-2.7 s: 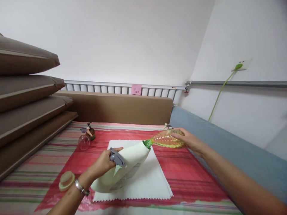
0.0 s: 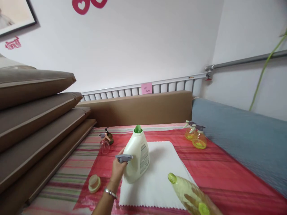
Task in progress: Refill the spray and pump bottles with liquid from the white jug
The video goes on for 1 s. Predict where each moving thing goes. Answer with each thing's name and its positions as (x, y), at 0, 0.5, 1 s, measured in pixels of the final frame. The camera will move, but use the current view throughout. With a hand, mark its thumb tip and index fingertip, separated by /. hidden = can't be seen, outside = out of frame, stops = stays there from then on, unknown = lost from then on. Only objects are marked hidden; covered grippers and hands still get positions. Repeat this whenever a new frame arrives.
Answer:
gray and pale green spray head: (124, 158) (119, 159) (104, 162)
left hand: (127, 161)/(128, 150) (123, 161)/(125, 152) (107, 156)/(111, 148)

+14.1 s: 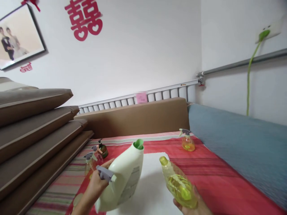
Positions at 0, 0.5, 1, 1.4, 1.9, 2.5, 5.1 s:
white detergent jug: (123, 178) (127, 182) (124, 184) (125, 184) (123, 185) (122, 186) (113, 167)
ribbed yellow spray bottle: (178, 183) (184, 168) (175, 161) (172, 157) (170, 152) (156, 146) hidden
gray and pale green spray head: (106, 174) (116, 174) (116, 177) (117, 176) (116, 176) (115, 177) (79, 175)
left hand: (114, 178)/(115, 161) (119, 180)/(125, 165) (118, 183)/(124, 166) (119, 181)/(124, 165) (118, 181)/(125, 166) (116, 181)/(124, 167) (84, 173)/(89, 164)
right hand: (192, 183)/(180, 179) (194, 162)/(189, 159) (179, 154)/(178, 152) (173, 147)/(174, 145) (167, 143)/(171, 139) (152, 143)/(155, 133) unknown

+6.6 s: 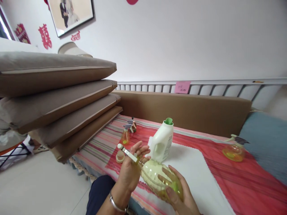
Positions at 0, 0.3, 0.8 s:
ribbed yellow spray bottle: (161, 180) (160, 189) (158, 198)
gray and pale green spray head: (127, 153) (132, 159) (128, 159)
left hand: (133, 147)/(141, 143) (139, 152)/(145, 160) (135, 153)/(138, 165)
right hand: (170, 180)/(169, 168) (171, 176)/(159, 172) (170, 184)/(151, 178)

